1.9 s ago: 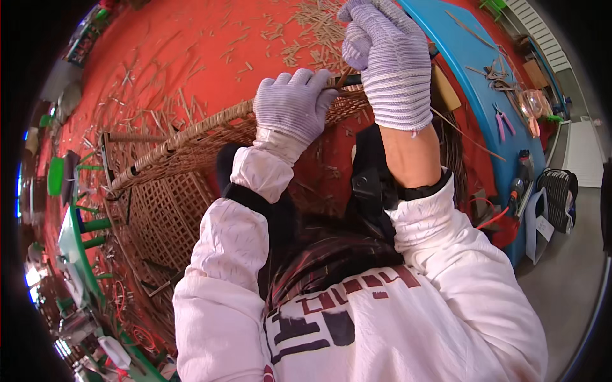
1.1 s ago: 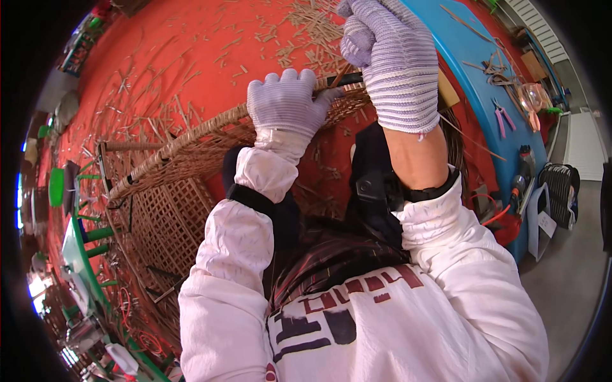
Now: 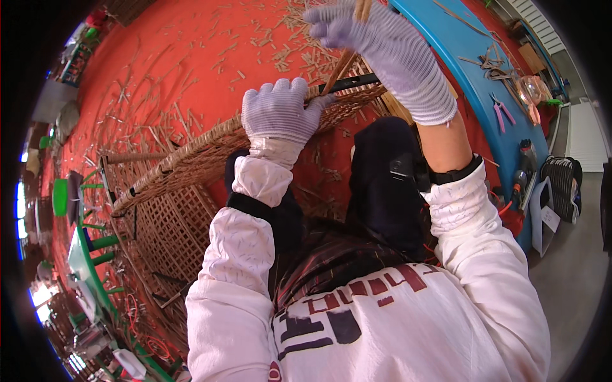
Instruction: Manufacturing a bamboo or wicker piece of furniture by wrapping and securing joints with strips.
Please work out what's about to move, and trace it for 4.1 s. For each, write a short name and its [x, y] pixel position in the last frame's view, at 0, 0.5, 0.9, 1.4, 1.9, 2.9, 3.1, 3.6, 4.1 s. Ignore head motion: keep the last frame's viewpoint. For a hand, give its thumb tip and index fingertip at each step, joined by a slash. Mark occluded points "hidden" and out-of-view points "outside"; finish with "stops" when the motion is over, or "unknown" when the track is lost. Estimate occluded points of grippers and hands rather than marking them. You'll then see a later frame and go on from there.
woven wicker furniture frame: [201, 160] [210, 150] [204, 155] [197, 158] [201, 155] [208, 155] [205, 146] [202, 134] [194, 144]
flat brown wicker strip: [344, 62] [372, 42] hidden hidden hidden [322, 86] [321, 86] [315, 86] [346, 146]
left hand: [330, 101]/[298, 100] [321, 94]/[296, 96] [325, 100]/[296, 97] [331, 98]/[300, 94] [333, 96]/[298, 90] [332, 96]/[320, 76] [329, 85]/[316, 73] [312, 77]/[298, 68] [312, 76]/[298, 70]
right hand: [330, 26]/[304, 2] [336, 26]/[317, 56] [334, 12]/[334, 46] outside/[339, 28] outside/[337, 20] [287, 58]/[297, 62] [286, 30]/[293, 35] [324, 77]/[317, 85] [308, 85]/[304, 94]

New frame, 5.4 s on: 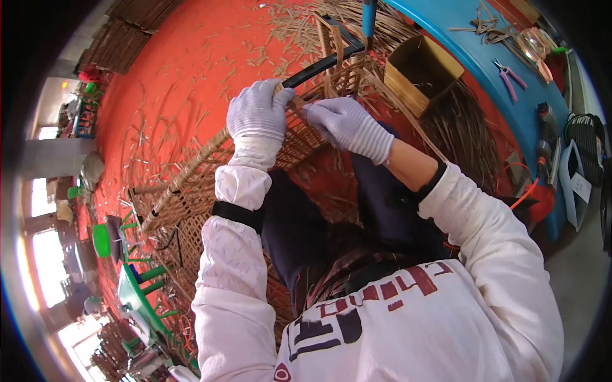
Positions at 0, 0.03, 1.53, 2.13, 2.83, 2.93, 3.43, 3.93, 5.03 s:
woven wicker furniture frame: [203, 181] [203, 182] [212, 173] [202, 183] [204, 182] [205, 181] [210, 176] [213, 174] [281, 132]
flat brown wicker strip: [298, 105] [298, 106] [294, 78] [295, 107] [306, 108] [301, 114] [305, 78] [295, 72] [292, 128]
left hand: [291, 92]/[278, 86] [291, 91]/[279, 86] [300, 90]/[281, 85] [299, 89]/[285, 86] [299, 90]/[294, 77] [298, 90]/[291, 76] [302, 82]/[287, 83] [305, 85]/[287, 83] [289, 69]/[285, 74]
right hand: [301, 109]/[307, 118] [304, 108]/[309, 123] [275, 70]/[291, 65] [307, 66]/[310, 72] [304, 82]/[306, 96] [302, 79]/[303, 94] [284, 67]/[286, 56] [277, 62]/[295, 58] [294, 80]/[295, 86]

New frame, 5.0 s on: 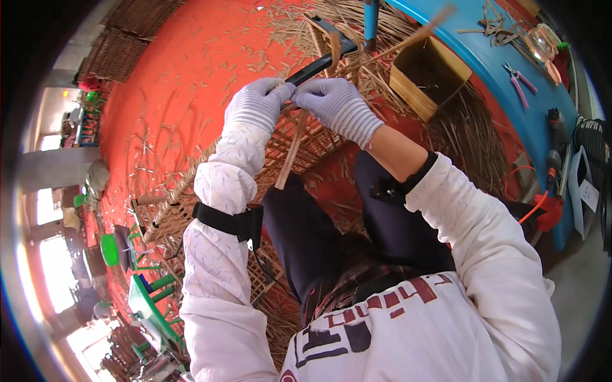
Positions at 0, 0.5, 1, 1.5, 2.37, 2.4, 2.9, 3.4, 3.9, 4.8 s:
woven wicker furniture frame: [282, 153] [278, 157] [207, 189] [207, 189] [200, 191] [200, 189] [193, 195] [192, 195] [193, 196] [284, 151]
flat brown wicker strip: [294, 148] [295, 122] [319, 67] [312, 96] [320, 58] [320, 57] [323, 126] [323, 144] [287, 94] [276, 111]
left hand: [287, 85]/[283, 89] [290, 95]/[281, 82] [293, 92]/[284, 80] [296, 91]/[285, 87] [298, 88]/[282, 88] [298, 88]/[282, 89] [296, 87]/[285, 86] [292, 81]/[287, 80] [290, 77]/[289, 77] [260, 87]/[260, 89]
right hand: [293, 97]/[295, 102] [288, 87]/[294, 99] [311, 62]/[313, 67] [299, 83]/[298, 77] [293, 41]/[301, 39] [299, 40]/[307, 37] [316, 96]/[303, 79] [316, 101]/[298, 83] [295, 81]/[296, 67] [361, 95]/[366, 76]

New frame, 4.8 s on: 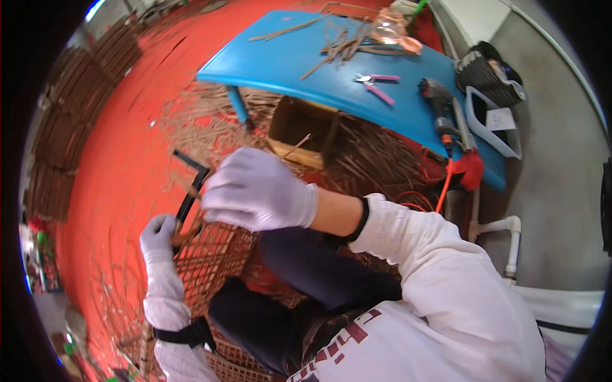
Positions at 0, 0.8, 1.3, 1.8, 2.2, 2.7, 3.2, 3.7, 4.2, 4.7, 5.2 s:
woven wicker furniture frame: [210, 263] [205, 259] [203, 269] [161, 324] [164, 325] [164, 324] [164, 320] [219, 253] [213, 253] [182, 312] [177, 324]
gray pneumatic staple gun: [443, 110] [453, 91] [281, 127] [150, 262] [152, 260] [157, 250] [195, 199] [397, 90] [405, 81] stops
pink-handled snips: [375, 84] [375, 84] [375, 84] [375, 84] [375, 84] [375, 84] [375, 84] [375, 84] [375, 84] [379, 78] [254, 117]
flat brown wicker strip: [189, 232] [202, 224] hidden hidden hidden hidden hidden hidden hidden hidden hidden
left hand: [169, 218]/[171, 218] [185, 201]/[187, 207] [186, 202]/[188, 205] [188, 194]/[188, 204] [188, 193]/[188, 205] [191, 196]/[191, 203] [180, 204]/[185, 210] [179, 216]/[181, 227] [165, 219]/[171, 228] [192, 227]/[196, 228] [200, 244]/[195, 243]
right hand: [221, 212]/[216, 197] [462, 96]/[468, 86] [349, 129]/[359, 136] [199, 228]/[227, 220] [193, 230]/[221, 222] [184, 226]/[209, 218] [219, 164]/[240, 167] [402, 111]/[410, 106] [431, 91]/[435, 93] [374, 85]/[375, 84] [305, 107]/[293, 105]

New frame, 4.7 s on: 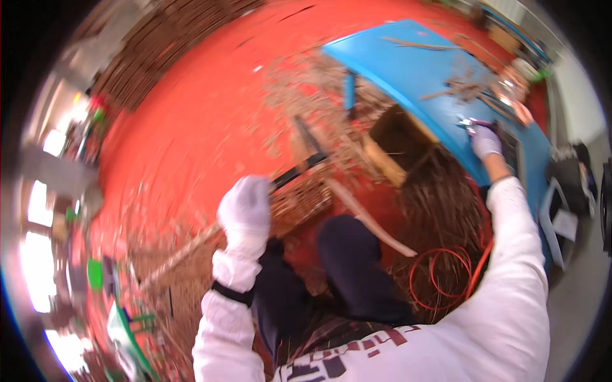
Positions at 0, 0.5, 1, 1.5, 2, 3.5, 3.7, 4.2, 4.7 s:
woven wicker furniture frame: [206, 258] [195, 266] [169, 258] [169, 258] [183, 253] [208, 251] stops
pink-handled snips: [473, 125] [397, 118] [273, 199] [257, 216] [244, 155] [304, 190] [309, 189] [303, 190] [300, 192]
left hand: [254, 187]/[258, 189] [256, 205]/[251, 202] [277, 224]/[271, 206] [289, 219]/[274, 186] [261, 193]/[242, 184] [276, 223]/[258, 217] [277, 223]/[258, 217] [275, 221]/[257, 215] [272, 216]/[254, 211]
right hand: [466, 130]/[467, 129] [422, 134]/[409, 125] [285, 229]/[285, 190] [238, 266]/[223, 228] [268, 167]/[252, 136] [318, 201]/[312, 173] [326, 201]/[322, 173] [322, 206]/[313, 174] [319, 207]/[308, 173]

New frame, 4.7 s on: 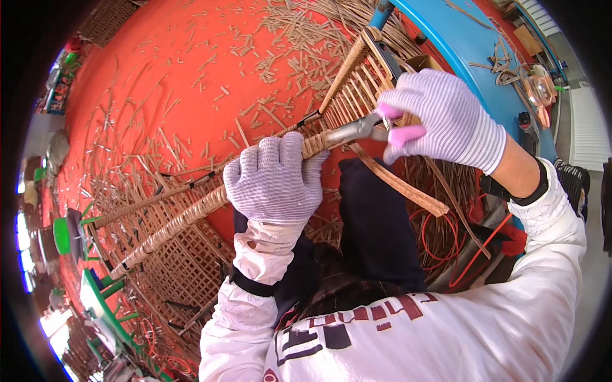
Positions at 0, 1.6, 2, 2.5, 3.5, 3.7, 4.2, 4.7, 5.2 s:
woven wicker furniture frame: [212, 191] [183, 184] [194, 188] [201, 184] [202, 187] [205, 186] [208, 191] [196, 185] [173, 204]
pink-handled snips: [378, 126] [511, 132] stops
flat brown wicker strip: [400, 184] [400, 184] [357, 58] [338, 62] [317, 60] [325, 65] [308, 76] [317, 98] [318, 97]
left hand: [319, 150]/[295, 139] [290, 112]/[269, 90] [318, 115]/[293, 93] [319, 108]/[293, 95] [319, 105]/[294, 99] [321, 104]/[295, 99] [323, 111]/[302, 100] [313, 113]/[316, 82] [312, 112]/[305, 90]
right hand: [394, 151]/[394, 106] [446, 102]/[445, 61] [332, 77]/[342, 71] [316, 56]/[336, 48] [291, 51]/[314, 44] [295, 55]/[312, 41] [277, 51]/[301, 55] [301, 91]/[305, 84] [276, 62]/[292, 61]

